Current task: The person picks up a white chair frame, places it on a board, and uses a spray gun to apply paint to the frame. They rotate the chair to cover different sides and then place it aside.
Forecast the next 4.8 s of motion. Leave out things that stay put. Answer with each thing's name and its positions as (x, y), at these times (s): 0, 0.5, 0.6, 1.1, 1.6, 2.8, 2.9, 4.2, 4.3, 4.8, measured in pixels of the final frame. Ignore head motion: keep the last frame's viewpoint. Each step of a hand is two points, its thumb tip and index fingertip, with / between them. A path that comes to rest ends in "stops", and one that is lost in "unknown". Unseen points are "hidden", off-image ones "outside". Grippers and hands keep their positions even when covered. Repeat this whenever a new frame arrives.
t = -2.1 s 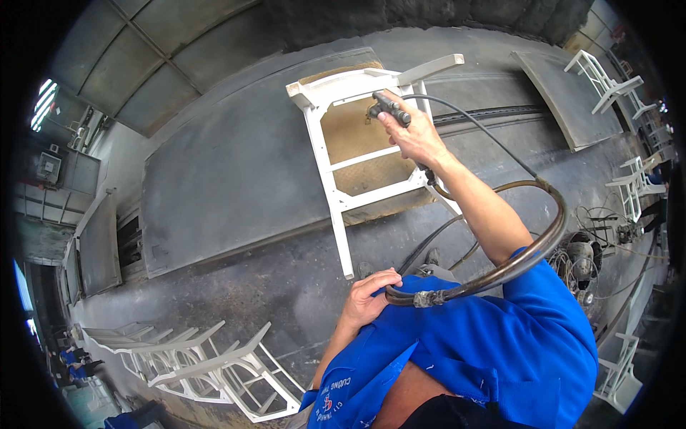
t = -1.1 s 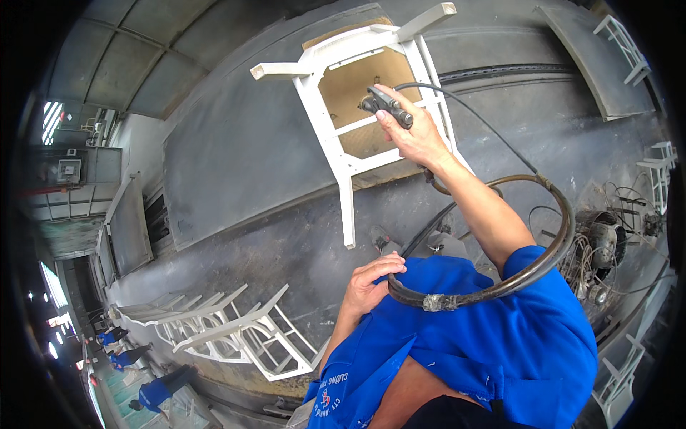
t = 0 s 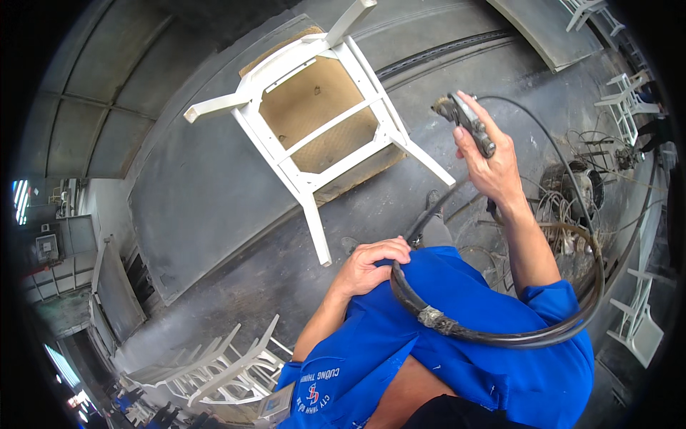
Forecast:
metal spray gun: (465, 120) (503, 121) (504, 116) (502, 101) (559, 99) (553, 56) (554, 55) (547, 60) stops
looped black spray hose: (531, 339) (601, 199) (597, 194) (592, 182) (593, 215) (573, 30) (571, 28) (563, 28) stops
left hand: (403, 276)/(405, 264) (499, 223)/(499, 207) (503, 218)/(503, 202) (514, 212)/(514, 196) (498, 198)/(508, 180) (423, 124)/(408, 147) (420, 124)/(402, 144) (392, 131)/(404, 127) (391, 128)/(403, 122) (393, 114)/(403, 106)
right hand: (455, 132)/(457, 95) (503, 131)/(488, 106) (504, 126)/(490, 106) (503, 107)/(492, 90) (564, 104)/(557, 88) (562, 61)/(548, 49) (564, 59)/(549, 47) (557, 65)/(542, 53) stops

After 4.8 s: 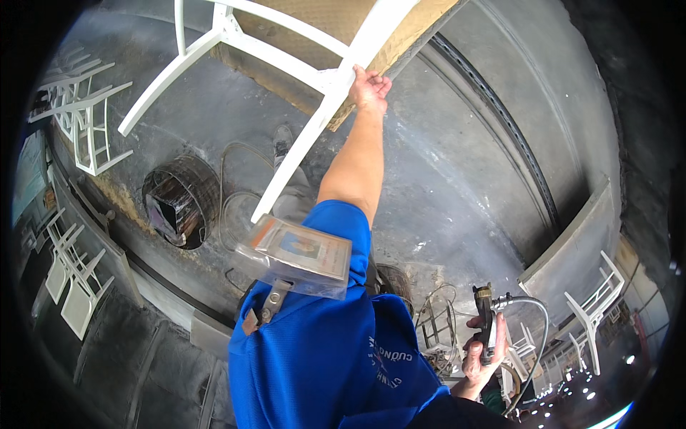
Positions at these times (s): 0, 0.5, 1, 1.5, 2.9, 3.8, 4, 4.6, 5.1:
metal spray gun: (485, 322) (488, 322) (484, 322) (518, 315) outside (497, 419) (505, 414) (515, 417) (512, 412)
looped black spray hose: (535, 367) (532, 365) (533, 365) (526, 367) (352, 414) (405, 408) (407, 406) outside outside
left hand: (353, 62)/(375, 73) (347, 93)/(370, 97) (349, 98)/(374, 103) (391, 136)/(394, 141) (338, 312)/(356, 308) (398, 314)/(411, 312) (397, 310)/(412, 307) (494, 362)/(500, 351) (540, 406)/(547, 394)
right hand: (473, 344)/(498, 311) (478, 341)/(501, 311) (474, 343)/(498, 312) (512, 335)/(532, 307) outside (483, 428)/(505, 417) (492, 423)/(514, 411) outside/(528, 411) (499, 424)/(525, 406)

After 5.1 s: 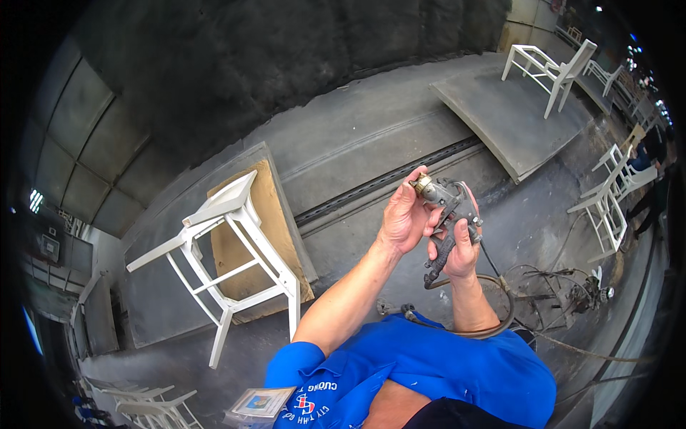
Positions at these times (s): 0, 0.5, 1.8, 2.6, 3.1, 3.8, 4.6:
metal spray gun: (448, 206) (444, 208) (446, 136) (390, 172) (377, 194) (315, 269) (313, 263)
looped black spray hose: (480, 334) (483, 329) (487, 307) (460, 303) (459, 310) (429, 292) (427, 305)
left hand: (400, 182)/(425, 168) (394, 182)/(418, 173) (410, 302)/(414, 302) (383, 316)/(388, 308) (379, 320)/(384, 312) (358, 333)/(364, 321) (351, 339)/(357, 327)
right hand: (466, 219)/(460, 185) (456, 225)/(453, 185) (440, 145)/(446, 112) (386, 178)/(391, 155) (372, 203)/(374, 176) (313, 276)/(303, 260) (309, 271)/(300, 254)

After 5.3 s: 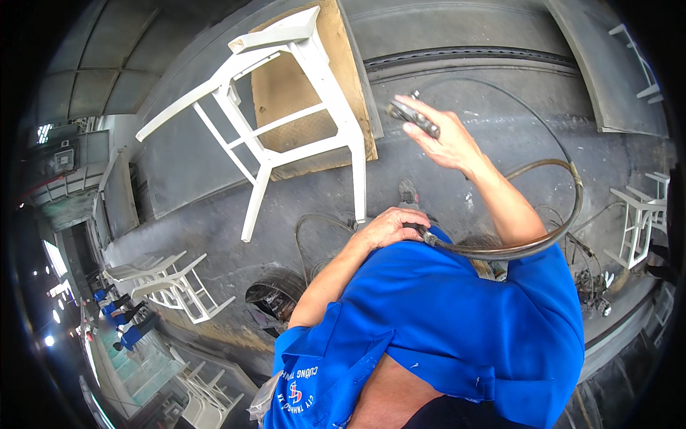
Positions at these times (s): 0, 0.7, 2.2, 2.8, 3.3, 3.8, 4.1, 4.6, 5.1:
metal spray gun: (413, 117) (428, 190) (244, 180) (268, 219) (275, 239) (290, 246) (299, 248) (287, 244) (199, 247)
looped black spray hose: (520, 251) (506, 294) (337, 341) (303, 353) (283, 344) (290, 348) (288, 349) (275, 343) (195, 326)
left hand: (416, 239)/(428, 225) (409, 252)/(422, 240) (309, 271)/(318, 264) (280, 275)/(290, 273) (255, 287)/(264, 288) (255, 291)/(263, 291) (256, 293)/(264, 292) (245, 279)/(253, 279) (208, 255)/(215, 256)
right hand: (406, 125)/(399, 95) (422, 202)/(414, 169) (239, 189)/(235, 156) (260, 221)/(266, 195) (268, 242)/(279, 227) (282, 248)/(294, 233) (291, 247)/(304, 235) (281, 243)/(294, 233) (197, 247)/(201, 239)

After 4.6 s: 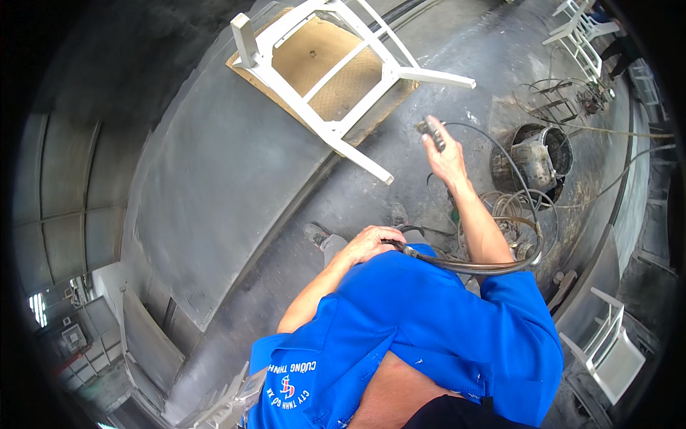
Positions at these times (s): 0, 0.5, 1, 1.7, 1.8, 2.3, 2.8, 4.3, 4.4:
metal spray gun: (432, 133) (339, 193) (278, 154) (289, 176) (285, 177) (250, 158) (246, 170) (323, 130) (328, 131)
looped black spray hose: (493, 268) (387, 350) (340, 315) (341, 328) (337, 329) (316, 326) (312, 328) (353, 318) (357, 317)
left hand: (392, 251)/(403, 242) (321, 266)/(332, 259) (292, 268)/(303, 261) (289, 272)/(299, 266) (287, 272)/(297, 267) (279, 274)/(288, 267) (280, 274)/(289, 268) (297, 267)/(308, 259) (299, 266)/(309, 259)
right hand: (427, 135)/(432, 117) (333, 201)/(340, 171) (275, 159)/(273, 134) (283, 180)/(285, 154) (279, 181)/(281, 155) (246, 165)/(245, 137) (242, 175)/(242, 146) (310, 136)/(321, 106) (315, 135)/(327, 105)

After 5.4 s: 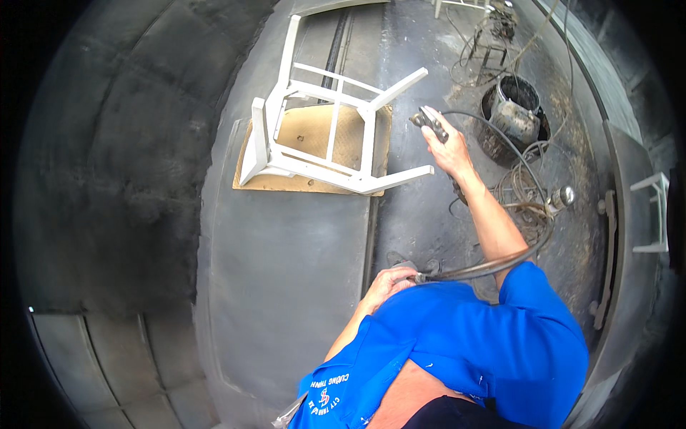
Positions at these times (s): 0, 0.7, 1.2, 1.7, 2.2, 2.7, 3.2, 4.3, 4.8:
metal spray gun: (430, 124) (415, 93) (374, 71) (349, 70) (371, 76) (402, 135) (412, 108) (512, 225) (470, 274)
looped black spray hose: (499, 264) (498, 206) (493, 164) (473, 166) (472, 203) (478, 224) (494, 207) (570, 291) (495, 356)
left hand: (412, 285)/(416, 275) (425, 240)/(428, 231) (437, 220)/(437, 215) (411, 232)/(412, 224) (394, 243)/(398, 234) (396, 253)/(400, 241) (415, 239)/(417, 228) (437, 242)/(444, 229) (486, 239)/(491, 231)
right hand: (424, 130)/(426, 111) (411, 97)/(411, 85) (371, 76)/(368, 64) (343, 75)/(341, 60) (362, 84)/(364, 67) (397, 140)/(396, 127) (407, 114)/(407, 100) (501, 225)/(512, 203) (461, 280)/(469, 258)

